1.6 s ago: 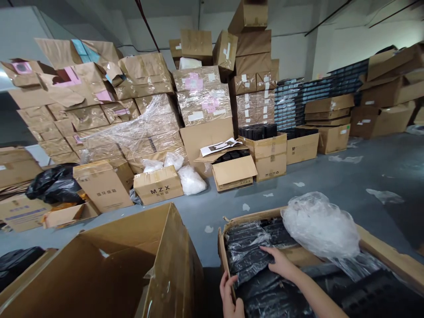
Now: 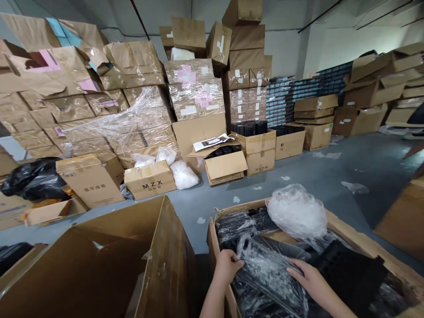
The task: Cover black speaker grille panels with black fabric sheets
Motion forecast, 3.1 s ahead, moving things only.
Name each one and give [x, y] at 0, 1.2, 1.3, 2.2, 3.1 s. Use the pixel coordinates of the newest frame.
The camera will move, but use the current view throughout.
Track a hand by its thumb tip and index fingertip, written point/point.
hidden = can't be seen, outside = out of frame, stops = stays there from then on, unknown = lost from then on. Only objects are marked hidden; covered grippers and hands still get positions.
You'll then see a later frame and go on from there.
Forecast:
black speaker grille panel: [272, 274] [277, 286] [273, 286] [271, 280] [268, 272]
clear plastic bag: [268, 270] [277, 275] [273, 275] [267, 276] [255, 270]
left hand: [242, 264]/[238, 267] [255, 279]/[255, 276] [253, 281]/[253, 279] [237, 261]/[239, 258] [223, 246]/[222, 245]
right hand: [288, 269]/[285, 264] [271, 291]/[276, 299] [271, 290]/[275, 299] [284, 280]/[290, 296] [283, 275]/[272, 265]

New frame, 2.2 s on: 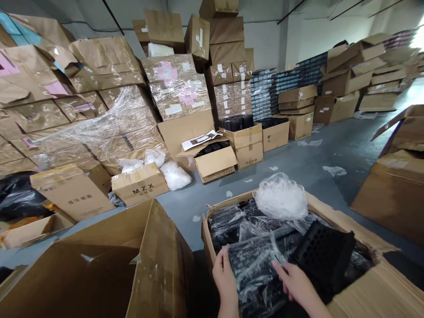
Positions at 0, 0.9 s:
black speaker grille panel: [255, 264] [250, 257]
clear plastic bag: [252, 261] [239, 257]
left hand: [227, 252]/[229, 249] [212, 240]/[212, 240]
right hand: [271, 262]/[277, 276] [267, 258]/[258, 250]

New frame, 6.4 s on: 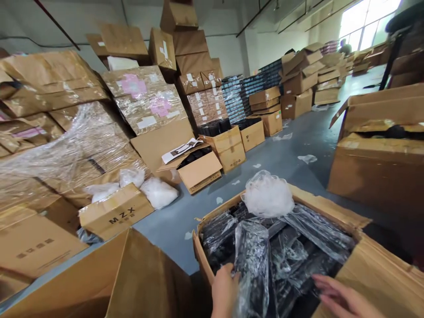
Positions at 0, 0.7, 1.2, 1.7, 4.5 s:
black speaker grille panel: [254, 269] [272, 281] [259, 279] [282, 264] hidden
clear plastic bag: [253, 265] [267, 281] [240, 286] [238, 293] hidden
right hand: [322, 298]/[315, 277] [287, 265]/[282, 265] [283, 283]/[284, 284] [306, 265]/[304, 261] [265, 196]/[270, 188]

